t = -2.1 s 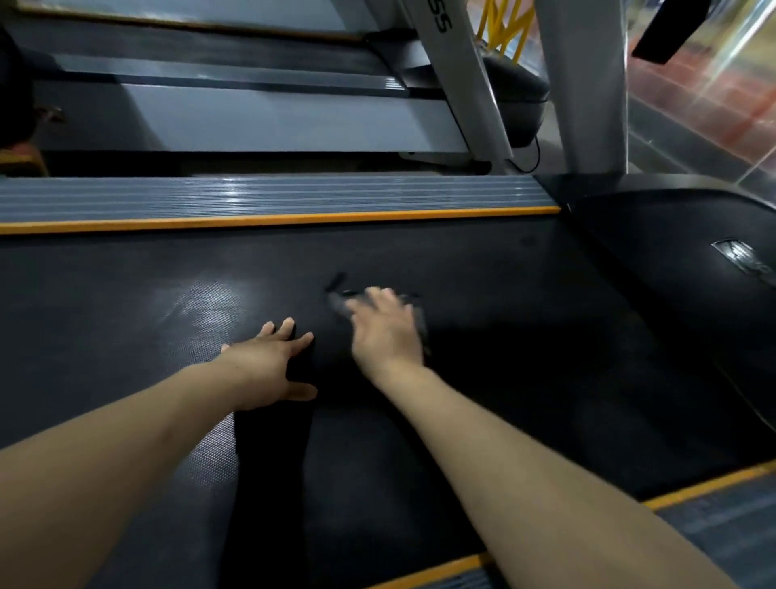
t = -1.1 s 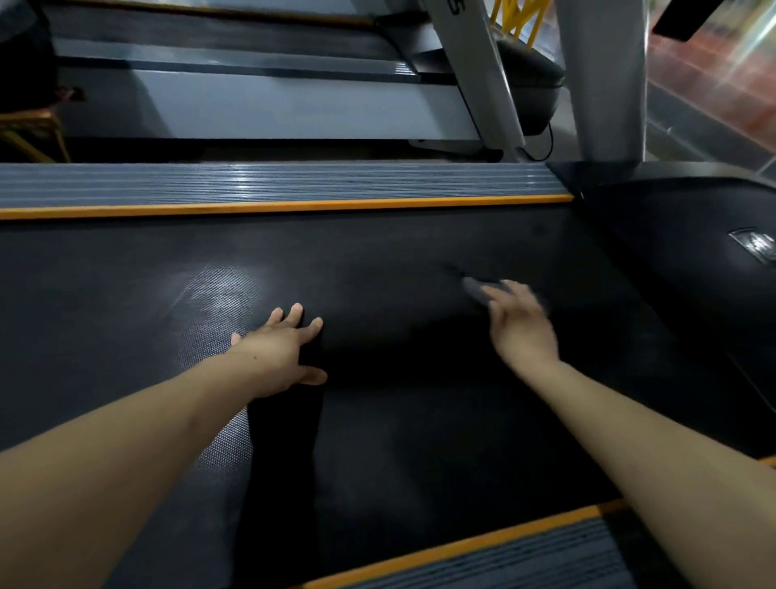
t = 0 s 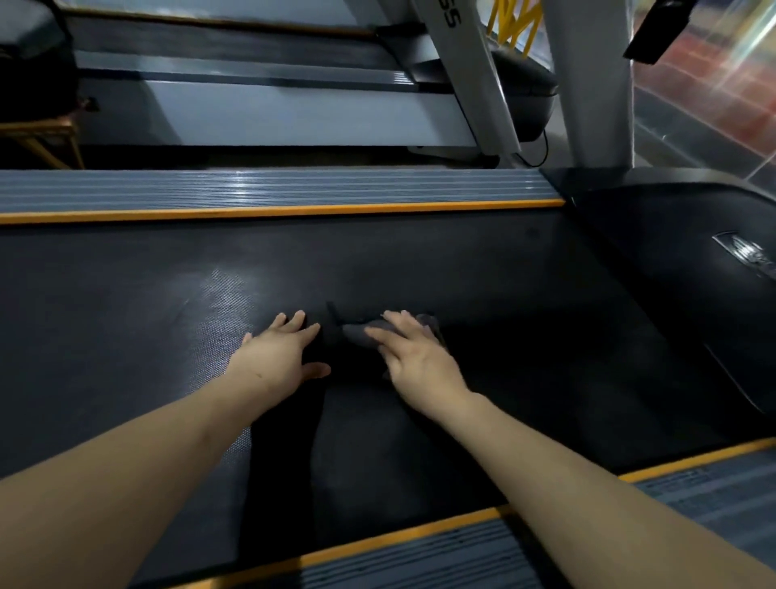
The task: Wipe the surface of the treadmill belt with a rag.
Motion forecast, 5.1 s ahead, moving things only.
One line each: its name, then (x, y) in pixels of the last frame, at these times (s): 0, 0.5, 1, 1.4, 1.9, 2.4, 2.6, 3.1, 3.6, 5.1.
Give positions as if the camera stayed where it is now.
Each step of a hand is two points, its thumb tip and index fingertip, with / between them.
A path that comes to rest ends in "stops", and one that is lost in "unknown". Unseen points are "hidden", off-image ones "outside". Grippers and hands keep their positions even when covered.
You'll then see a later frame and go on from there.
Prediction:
dark gray rag: (383, 333) (424, 323) (497, 323) (410, 359) (404, 354) (483, 350) (396, 391) (447, 391) (411, 395) (408, 385)
left hand: (328, 364)/(318, 317) (336, 409)/(323, 334) (334, 409)/(323, 335) (335, 407)/(322, 335) (335, 406)/(321, 337) (331, 475)/(308, 389) (329, 473)/(306, 390) (323, 487)/(308, 393) stops
right hand: (382, 349)/(371, 330) (416, 340)/(412, 323) (495, 331)/(490, 315) (418, 372)/(404, 352) (393, 363)/(391, 338) (477, 360)/(477, 338) (390, 405)/(382, 370) (439, 403)/(436, 369) (421, 405)/(413, 369) (429, 394)/(410, 372)

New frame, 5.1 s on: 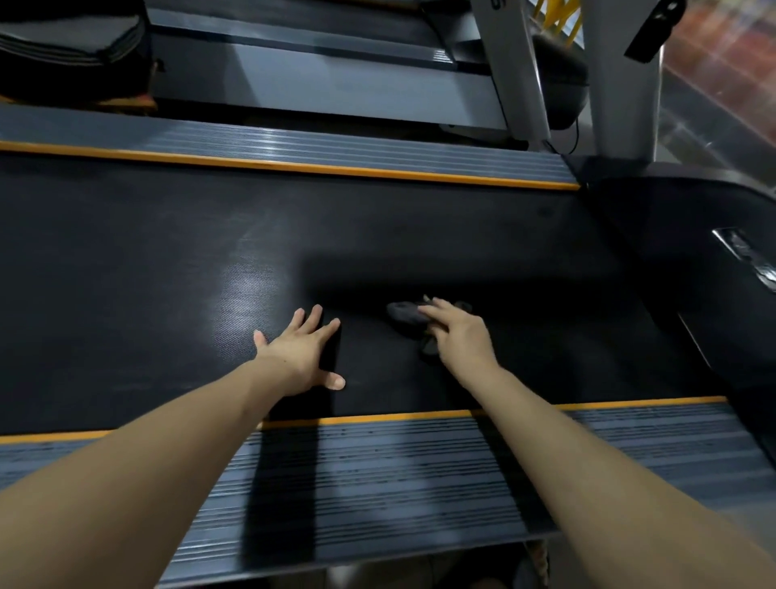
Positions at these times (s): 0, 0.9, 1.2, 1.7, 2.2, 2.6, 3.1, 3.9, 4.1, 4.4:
dark gray rag: (418, 319) (406, 352) (452, 343) (375, 346) (326, 299) (309, 270) (316, 253) (258, 186) (278, 186) (321, 187)
left hand: (344, 382)/(337, 316) (345, 381)/(335, 316) (309, 380)/(295, 329) (301, 390)/(291, 333) (260, 327)/(252, 299) (246, 289)/(245, 264) (246, 243)/(249, 225) (208, 218)/(217, 201) (207, 217)/(216, 199) (207, 217)/(210, 197)
right hand: (435, 328)/(422, 309) (417, 364)/(408, 342) (461, 356)/(453, 336) (382, 354)/(373, 334) (331, 301)/(332, 281) (314, 273)/(319, 258) (323, 261)/(323, 241) (255, 183)/(261, 181) (284, 188)/(285, 184) (318, 185)/(324, 184)

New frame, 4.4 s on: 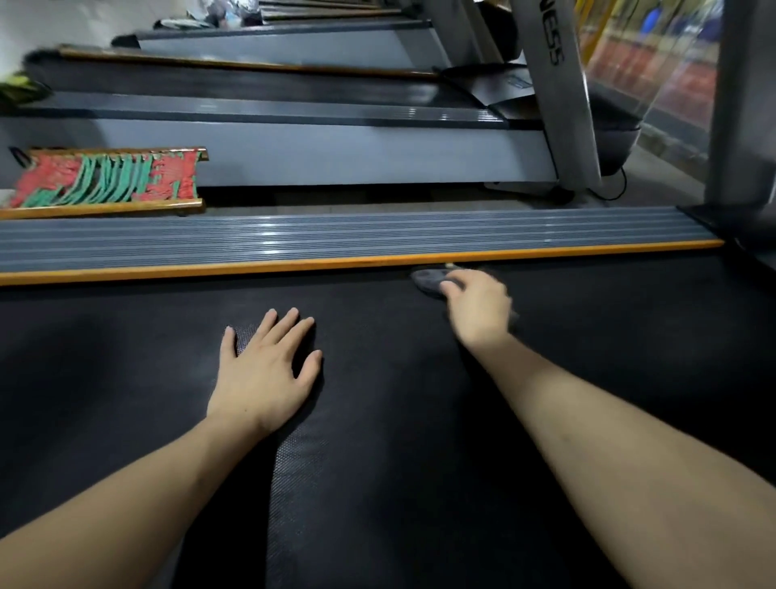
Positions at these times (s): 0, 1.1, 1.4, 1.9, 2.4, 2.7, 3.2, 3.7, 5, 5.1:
dark gray rag: (445, 284) (491, 286) (337, 310) (452, 307) (489, 328) (339, 343) (343, 347) (442, 340) (366, 373) (447, 357)
left hand: (315, 349)/(308, 316) (312, 347)/(301, 328) (309, 347)/(297, 327) (307, 350)/(293, 336) (274, 401)/(278, 362) (274, 402)/(265, 360) (275, 402)/(260, 362) (276, 403)/(265, 370) stops
right hand: (444, 283)/(446, 279) (498, 287)/(498, 292) (344, 309)/(343, 307) (455, 310)/(455, 316) (500, 335)/(514, 311) (339, 348)/(342, 324) (351, 359)/(361, 336) (435, 352)/(447, 338) (376, 385)/(361, 363) (451, 366)/(437, 346)

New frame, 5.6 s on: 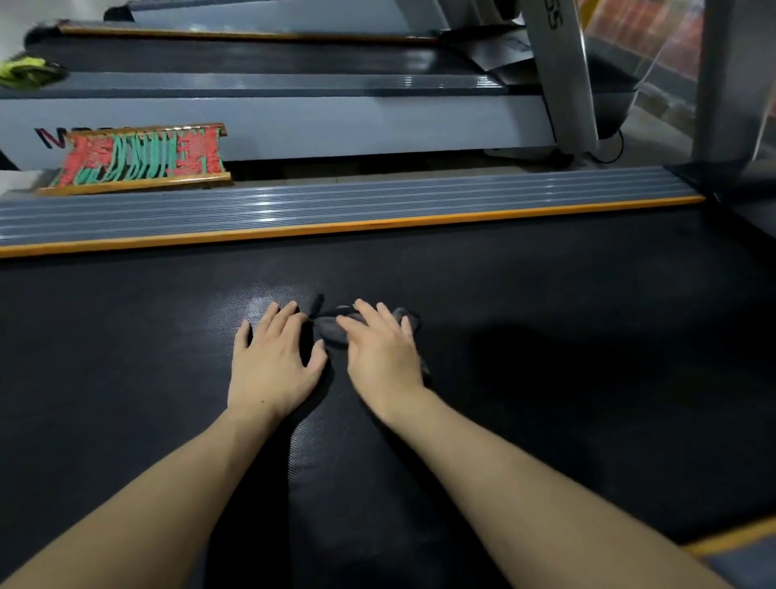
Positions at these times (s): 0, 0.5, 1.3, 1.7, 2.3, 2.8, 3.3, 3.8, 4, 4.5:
dark gray rag: (352, 329) (417, 316) (363, 357) (496, 341) (501, 352) (443, 395) (359, 399) (474, 385) (370, 434) (474, 397)
left hand: (317, 341)/(302, 323) (319, 340)/(304, 325) (313, 350)/(309, 334) (348, 458)/(314, 376) (344, 459)/(312, 377) (343, 457)/(311, 377) (342, 456)/(309, 381) (341, 508)/(312, 425) (332, 546)/(305, 433) (330, 541)/(307, 432)
right hand: (353, 344)/(342, 329) (417, 336)/(410, 321) (365, 377)/(349, 356) (493, 358)/(491, 336) (506, 366)/(501, 344) (462, 407)/(444, 386) (363, 414)/(347, 391) (468, 407)/(466, 387) (373, 452)/(357, 426) (467, 423)/(462, 398)

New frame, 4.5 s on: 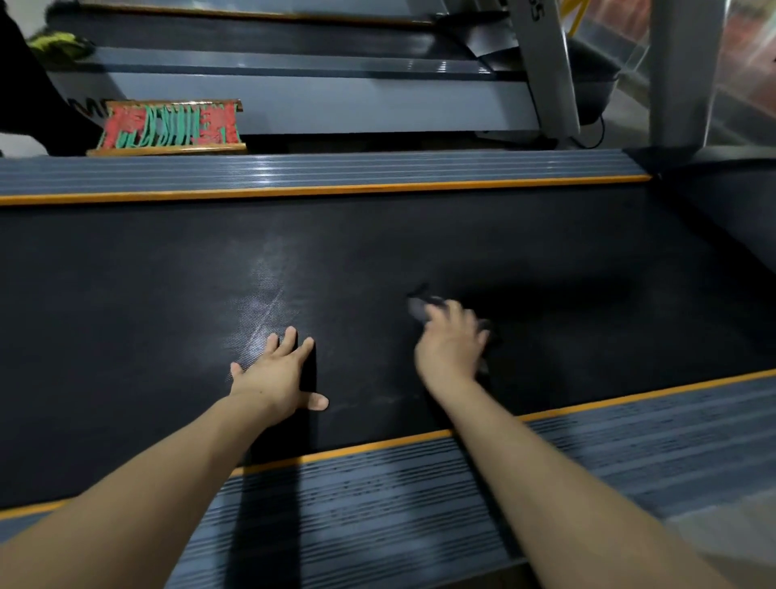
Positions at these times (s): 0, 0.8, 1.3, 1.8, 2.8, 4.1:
dark gray rag: (435, 315) (383, 351) (451, 346) (511, 339) (382, 368) (325, 390)
left hand: (325, 402)/(310, 335) (326, 400)/(309, 334) (317, 424)/(308, 352) (316, 421)/(309, 353) (265, 422)/(266, 383) (247, 415)/(249, 389)
right hand: (429, 332)/(427, 317) (380, 363)/(368, 345) (448, 366)/(444, 346) (510, 355)/(505, 334) (387, 383)/(372, 358) (327, 392)/(309, 381)

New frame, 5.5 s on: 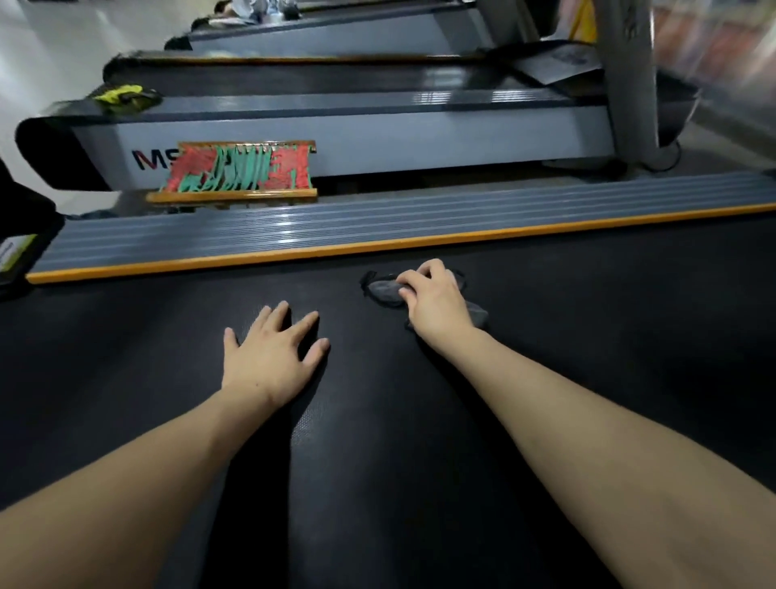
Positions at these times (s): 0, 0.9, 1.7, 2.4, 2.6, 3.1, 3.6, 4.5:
dark gray rag: (405, 293) (375, 278) (289, 286) (335, 283) (450, 268) (430, 275) (334, 308) (415, 298)
left hand: (323, 336)/(315, 311) (323, 336)/(313, 316) (250, 334)/(247, 315) (252, 333)/(247, 314) (255, 333)/(252, 315) (256, 334)/(248, 320) stops
right hand: (405, 290)/(402, 285) (377, 285)/(373, 271) (283, 292)/(281, 291) (341, 286)/(336, 278) (455, 270)/(450, 267) (430, 279)/(425, 272) (345, 311)/(338, 300) (407, 307)/(404, 300)

